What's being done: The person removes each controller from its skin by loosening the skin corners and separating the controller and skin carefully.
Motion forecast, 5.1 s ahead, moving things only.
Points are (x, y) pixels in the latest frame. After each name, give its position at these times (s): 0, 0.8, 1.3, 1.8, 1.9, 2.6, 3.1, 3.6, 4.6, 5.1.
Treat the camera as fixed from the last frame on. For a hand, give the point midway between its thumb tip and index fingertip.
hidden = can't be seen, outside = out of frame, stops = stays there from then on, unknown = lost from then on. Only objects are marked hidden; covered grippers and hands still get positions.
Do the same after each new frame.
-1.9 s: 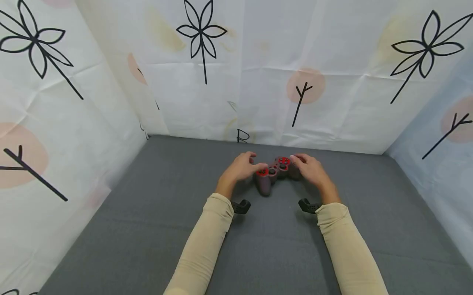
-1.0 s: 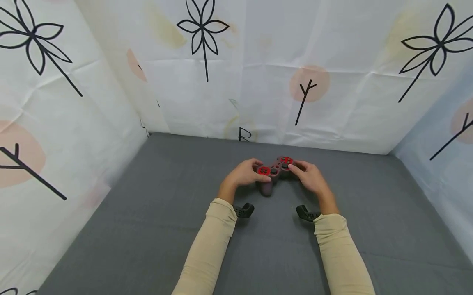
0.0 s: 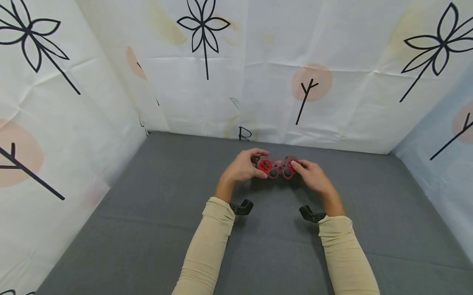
left hand: (268, 165) (276, 156) (270, 159) (267, 161) (268, 161) (268, 163) (270, 162) (274, 164) (273, 170) (270, 167)
right hand: (292, 163) (295, 155) (288, 157) (281, 166) (282, 167) (282, 170) (284, 164) (290, 158) stops

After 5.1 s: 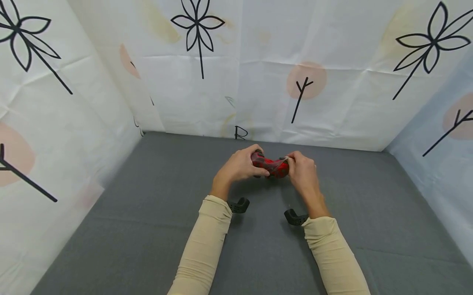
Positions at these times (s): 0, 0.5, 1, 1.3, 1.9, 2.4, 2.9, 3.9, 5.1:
red game controller: (271, 166) (267, 164) (263, 160) (263, 161) (262, 161) (269, 151) (270, 153) (278, 149) (298, 167)
gray silicone controller skin: (269, 166) (267, 166) (265, 163) (265, 164) (263, 164) (269, 157) (271, 160) (279, 154) (299, 170)
left hand: (266, 165) (263, 163) (258, 160) (257, 161) (256, 160) (264, 153) (264, 154) (269, 147) (290, 164)
right hand: (287, 157) (286, 158) (282, 158) (281, 159) (278, 158) (291, 147) (289, 151) (293, 144) (307, 152)

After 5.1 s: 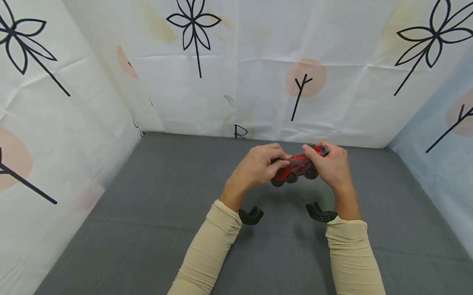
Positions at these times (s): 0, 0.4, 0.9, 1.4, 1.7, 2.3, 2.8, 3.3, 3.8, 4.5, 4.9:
red game controller: (297, 166) (298, 171) (295, 173) (291, 172) (291, 171) (287, 169) (290, 169) (297, 162) (303, 153) (307, 148) (292, 152)
gray silicone controller skin: (298, 169) (299, 173) (296, 175) (293, 173) (293, 171) (290, 169) (292, 169) (298, 163) (302, 155) (306, 151) (293, 154)
left hand: (289, 164) (290, 169) (285, 169) (278, 164) (279, 161) (276, 158) (271, 160) (277, 150) (275, 149) (282, 150) (287, 149)
right hand: (306, 150) (306, 155) (303, 159) (299, 159) (298, 158) (295, 157) (298, 158) (309, 149) (322, 145) (328, 144) (306, 140)

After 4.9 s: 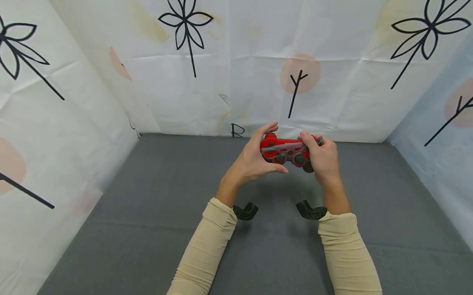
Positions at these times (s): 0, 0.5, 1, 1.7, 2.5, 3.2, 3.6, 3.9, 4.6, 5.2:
red game controller: (288, 149) (277, 146) (271, 144) (275, 144) (262, 139) (265, 141) (267, 142) (269, 144) (261, 138) (259, 132)
gray silicone controller skin: (289, 152) (278, 150) (272, 147) (276, 147) (265, 144) (265, 146) (265, 149) (268, 151) (261, 148) (262, 140)
left hand: (283, 147) (272, 146) (265, 144) (273, 146) (258, 137) (263, 142) (266, 145) (266, 145) (259, 138) (258, 135)
right hand: (301, 138) (295, 133) (292, 138) (302, 135) (287, 141) (277, 144) (275, 148) (278, 151) (271, 153) (268, 146)

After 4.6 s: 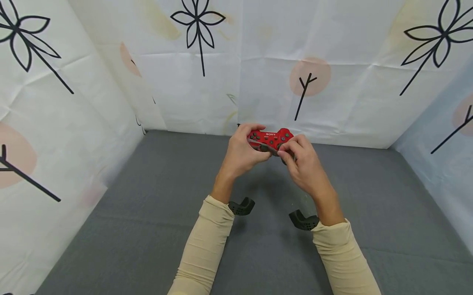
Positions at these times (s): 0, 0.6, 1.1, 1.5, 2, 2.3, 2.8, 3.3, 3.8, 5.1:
red game controller: (270, 139) (268, 134) (275, 139) (288, 147) (297, 145) (298, 146) (297, 148) (301, 148) (302, 145) (311, 140)
gray silicone controller skin: (269, 149) (270, 141) (276, 145) (287, 153) (295, 153) (296, 153) (295, 155) (300, 157) (301, 155) (308, 148)
left hand: (267, 140) (266, 136) (272, 141) (286, 150) (285, 146) (284, 149) (282, 151) (287, 155) (289, 155) (289, 145)
right hand: (279, 154) (277, 148) (305, 134) (303, 135) (315, 132) (316, 132) (313, 134) (318, 133) (325, 134) (337, 131)

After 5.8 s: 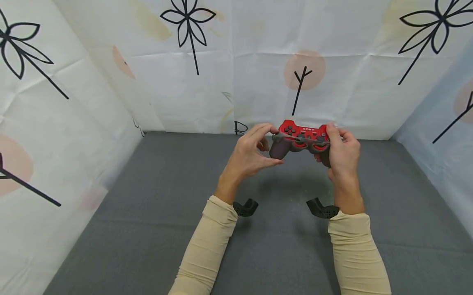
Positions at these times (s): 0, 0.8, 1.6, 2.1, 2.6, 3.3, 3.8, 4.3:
red game controller: (306, 137) (303, 134) (286, 117) (287, 120) (288, 120) (279, 136) (273, 148) (274, 150)
gray silicone controller skin: (303, 145) (300, 145) (286, 126) (286, 128) (286, 128) (279, 141) (273, 152) (274, 154)
left hand: (280, 148) (277, 149) (261, 127) (260, 129) (261, 130) (257, 144) (254, 153) (255, 157)
right hand: (329, 128) (326, 129) (307, 126) (310, 132) (309, 134) (297, 143) (291, 154) (292, 156)

